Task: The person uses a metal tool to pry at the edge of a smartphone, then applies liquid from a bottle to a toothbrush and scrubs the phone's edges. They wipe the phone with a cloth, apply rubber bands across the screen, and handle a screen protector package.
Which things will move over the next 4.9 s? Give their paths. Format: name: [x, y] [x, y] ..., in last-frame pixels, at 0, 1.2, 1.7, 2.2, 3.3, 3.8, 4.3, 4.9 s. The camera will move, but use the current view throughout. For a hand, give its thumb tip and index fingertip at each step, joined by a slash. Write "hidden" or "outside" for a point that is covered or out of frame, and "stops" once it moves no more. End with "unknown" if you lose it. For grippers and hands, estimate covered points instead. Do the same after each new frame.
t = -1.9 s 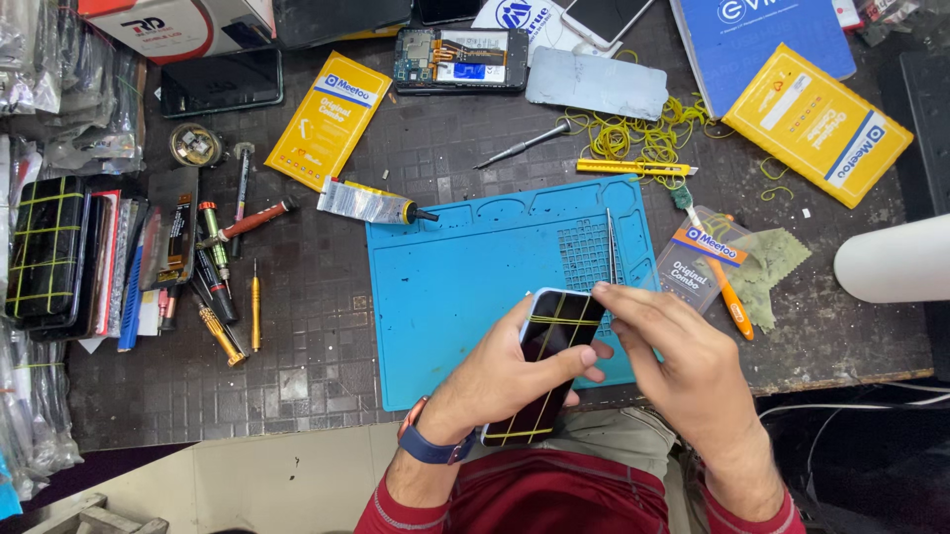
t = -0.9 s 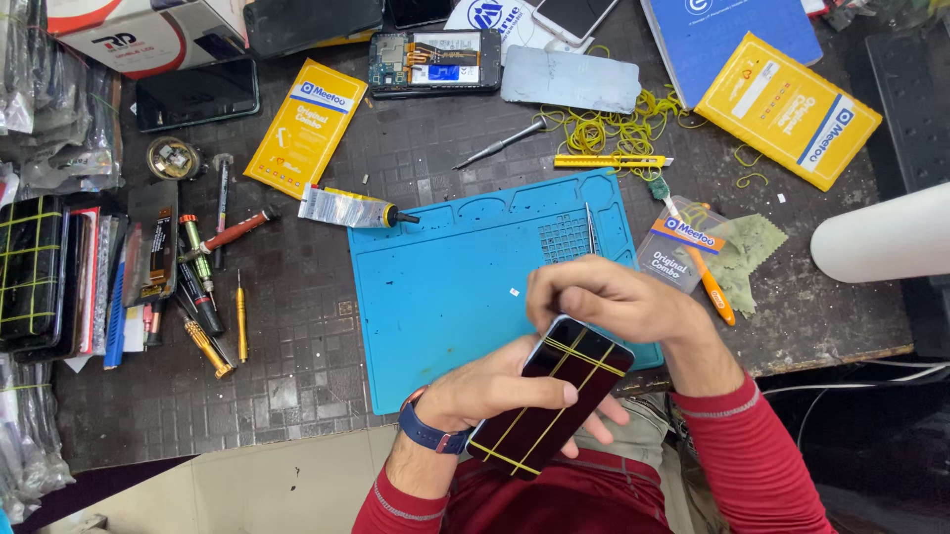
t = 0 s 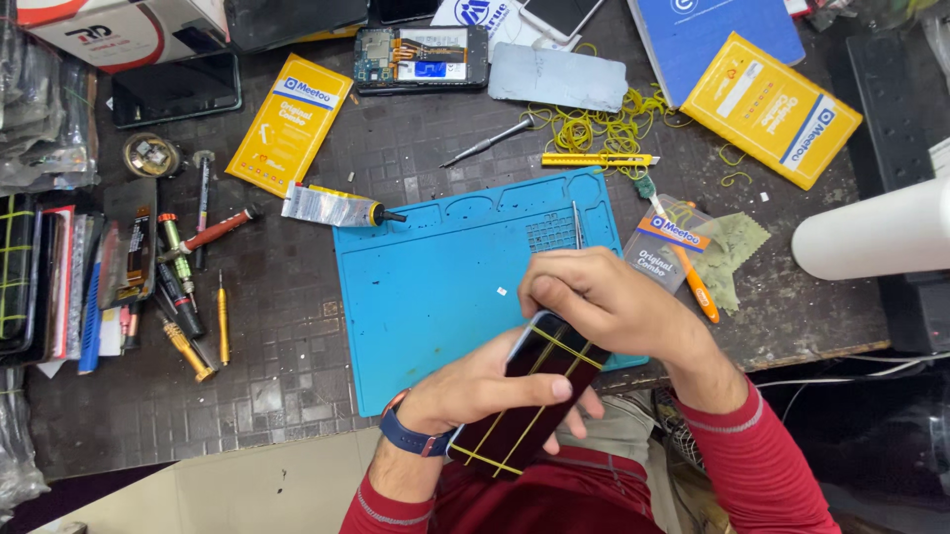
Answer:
light blue smartphone wrapped in rubber bands: [530, 395] [534, 380] [523, 347] [505, 295] [462, 274] [474, 277] [477, 277] [494, 289]
yellow rubber band: hidden hidden hidden hidden hidden [677, 116] [738, 124] [549, 267]
metal tweezers: [577, 228] [577, 228] [577, 228] [577, 228] [654, 224] [639, 241] stops
left hand: [563, 382]/[590, 365] [560, 361]/[596, 342] [489, 284]/[570, 287] [435, 265]/[545, 253] [402, 264]/[509, 239] [412, 267]/[522, 248] [415, 265]/[524, 247] [436, 266]/[540, 257]
right hand: [538, 295]/[543, 308] [581, 303]/[572, 295] [573, 285]/[566, 265] [545, 354]/[535, 333] [690, 218]/[708, 213] [677, 127]/[686, 122] [718, 126]/[714, 130] [565, 277]/[540, 274]

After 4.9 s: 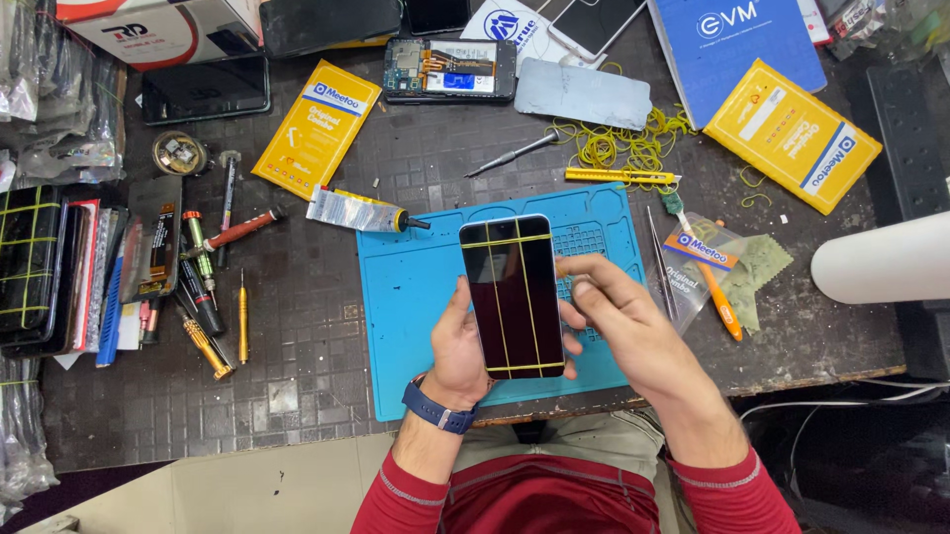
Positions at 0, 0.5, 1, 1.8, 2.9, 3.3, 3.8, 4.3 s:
light blue smartphone wrapped in rubber bands: [512, 297] [542, 307] [562, 317] [600, 388] [598, 414] [580, 370] [556, 366] [558, 376]
yellow rubber band: [566, 277] [662, 216] [534, 321] [584, 394] [595, 355] [568, 370] [559, 355] [562, 360]
left hand: [456, 272]/[557, 267] [491, 281]/[578, 294] [501, 281]/[572, 290] [585, 432]/[584, 350] [563, 452]/[577, 372] [577, 413]/[563, 370] [537, 343]/[594, 367] [531, 347]/[598, 392]
right hand: [581, 287]/[556, 284] [735, 217]/[712, 182] [569, 371]/[542, 333] [688, 358]/[668, 346] [687, 329]/[634, 333] [590, 417]/[574, 375] [613, 374]/[630, 288] [613, 379]/[629, 307]

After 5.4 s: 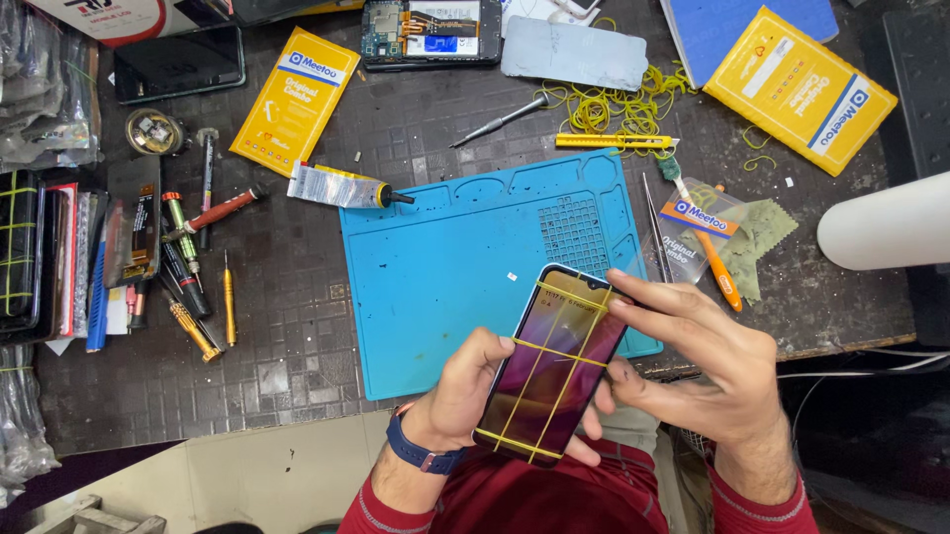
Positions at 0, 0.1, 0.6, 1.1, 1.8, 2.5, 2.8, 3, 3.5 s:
light blue smartphone wrapped in rubber bands: [549, 365] [550, 365] [551, 360] [556, 363] [525, 293] stops
yellow rubber band: [560, 353] [561, 352] [564, 344] [568, 347] [490, 274] [525, 326] stops
small bunch of yellow rubber bands: hidden hidden hidden hidden [663, 97] [660, 98] [658, 103] [670, 102] [730, 119]
left hand: [515, 337]/[605, 355] [518, 335]/[604, 358] [521, 321]/[602, 351] [522, 321]/[600, 351] [488, 312]/[517, 239] [473, 249]/[566, 254] stops
right hand: [607, 359]/[621, 300] [607, 360]/[622, 300] [605, 362]/[627, 304] [609, 362]/[632, 289] [600, 314]/[603, 294] [668, 118]/[672, 106] [664, 117]/[674, 114] [681, 114]/[691, 110] [750, 84]/[750, 87]

